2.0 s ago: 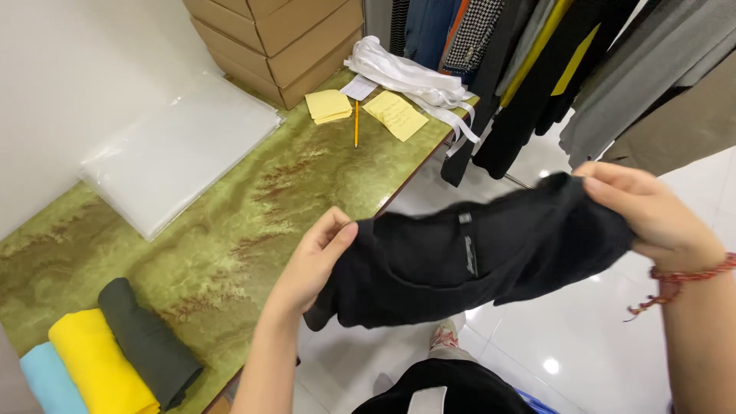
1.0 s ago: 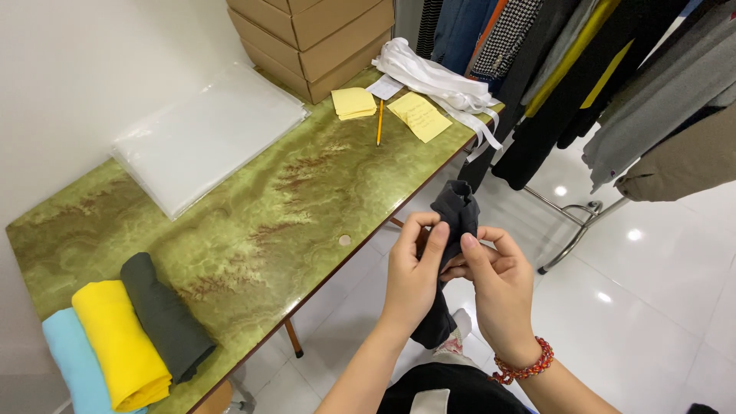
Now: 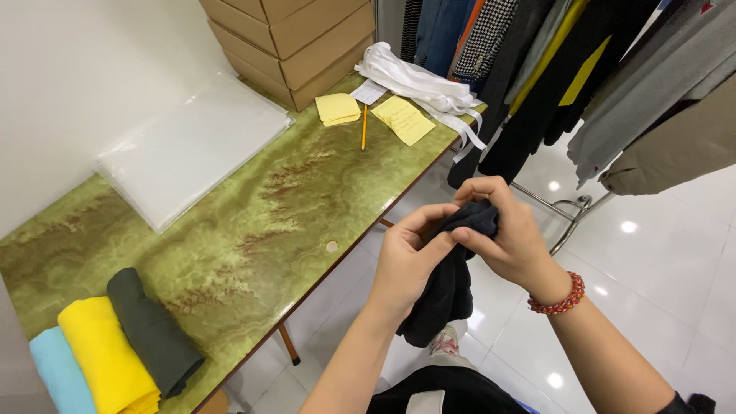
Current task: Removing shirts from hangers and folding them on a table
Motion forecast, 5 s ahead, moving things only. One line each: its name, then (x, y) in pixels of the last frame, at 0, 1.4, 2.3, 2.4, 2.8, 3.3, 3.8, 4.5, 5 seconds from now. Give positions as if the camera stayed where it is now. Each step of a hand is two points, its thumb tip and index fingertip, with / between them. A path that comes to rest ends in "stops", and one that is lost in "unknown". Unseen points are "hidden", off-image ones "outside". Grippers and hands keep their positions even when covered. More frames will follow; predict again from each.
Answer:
black long-sleeved shirt: (446, 285) (494, 262) (515, 228) (512, 219) (490, 190) (464, 155) (443, 151) (401, 200) (339, 208)
left hand: (466, 232)/(464, 210) (447, 233)/(430, 189) (394, 282)/(401, 274) (387, 281)/(390, 283) (367, 301)/(370, 298) (399, 305)/(397, 325) (387, 324)/(385, 326) outside outside
right hand: (452, 229)/(465, 194) (475, 199)/(499, 182) (556, 133)/(589, 104) (567, 115)/(599, 87) (529, 87)/(543, 74) (479, 52)/(481, 44) (451, 68)/(457, 52) (391, 124)/(385, 113) (298, 131)/(290, 125)

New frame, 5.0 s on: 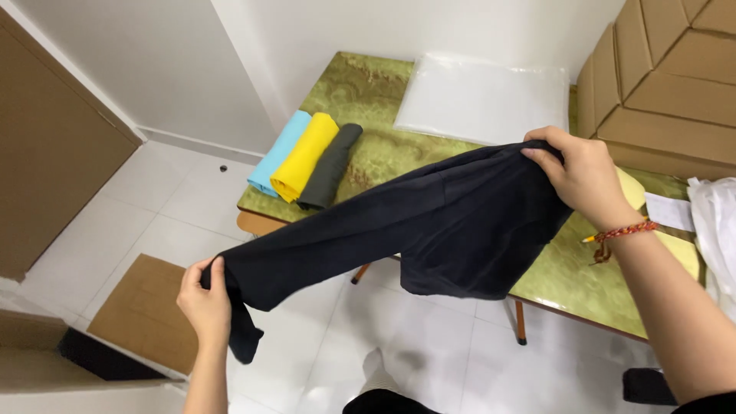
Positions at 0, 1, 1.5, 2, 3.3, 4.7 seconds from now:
black long-sleeved shirt: (477, 230) (478, 147) (481, 120) (481, 121) (480, 114) (482, 149)
left hand: (216, 261)/(217, 262) (332, 169)/(333, 170) (362, 131)/(362, 137) (370, 119)/(368, 125) (352, 49)/(353, 53) (444, 130)/(446, 109)
right hand: (528, 152)/(529, 143) (519, 27)/(524, 28) (493, 64)/(500, 66) (460, 90)/(455, 88) (434, 119)/(431, 111) (516, 170)/(521, 175)

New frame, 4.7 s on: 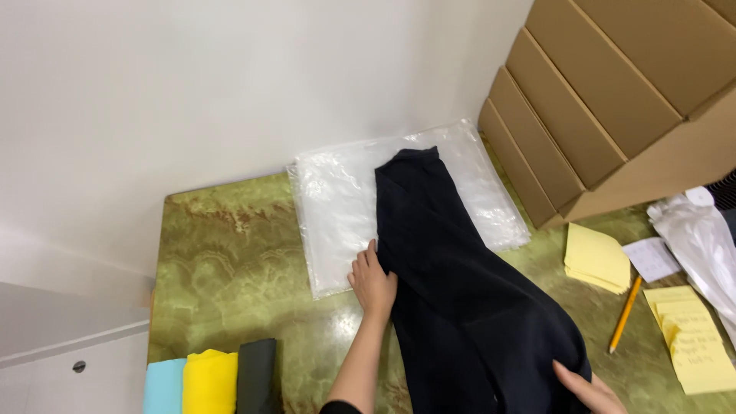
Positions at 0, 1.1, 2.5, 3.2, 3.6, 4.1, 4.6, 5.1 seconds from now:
black long-sleeved shirt: (466, 310) (444, 318) (437, 266) (434, 245) (430, 244) (425, 238) (437, 250) (438, 267)
left hand: (386, 270)/(373, 242) (361, 262)/(366, 236) (417, 279)/(418, 275) (408, 274)/(399, 265) (384, 196)/(377, 185) (387, 174)/(386, 163) (387, 198)/(388, 197) (392, 213)/(400, 198)
right hand: (555, 373)/(550, 355) outside (416, 168)/(418, 162) (400, 141)/(406, 131) (396, 168)/(402, 152) (423, 164)/(421, 155) (443, 197)/(447, 194) (448, 203)/(439, 194)

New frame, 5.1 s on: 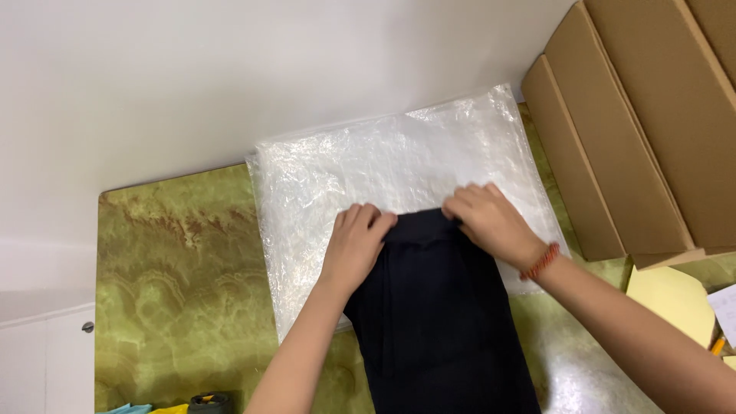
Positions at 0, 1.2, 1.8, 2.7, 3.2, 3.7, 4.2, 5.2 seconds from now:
black long-sleeved shirt: (439, 328) (456, 404) outside outside outside outside outside outside
left hand: (382, 242)/(393, 223) (392, 324)/(390, 303) (380, 386)/(397, 373) outside outside outside outside outside
right hand: (461, 227)/(450, 217) (483, 319)/(480, 305) (498, 367)/(473, 357) outside/(498, 397) outside/(502, 408) outside outside outside

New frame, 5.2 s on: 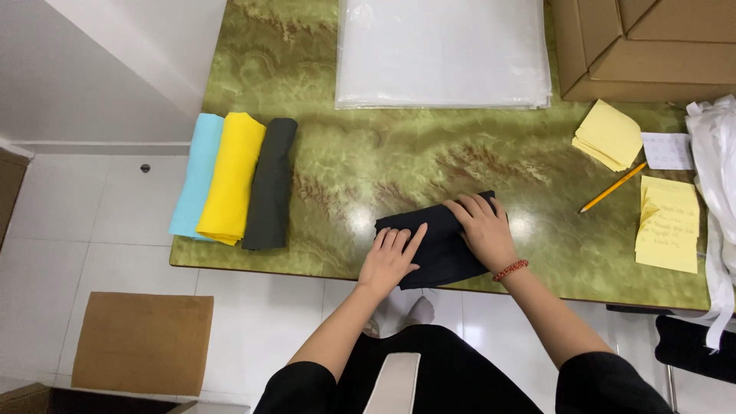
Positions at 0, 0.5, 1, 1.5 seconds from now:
left hand: (416, 264)/(425, 226) (414, 233)/(404, 200) (395, 258)/(404, 224) (394, 255)/(397, 218)
right hand: (463, 232)/(447, 202) (448, 240)/(445, 208) (454, 254)/(462, 225) (430, 267)/(452, 236)

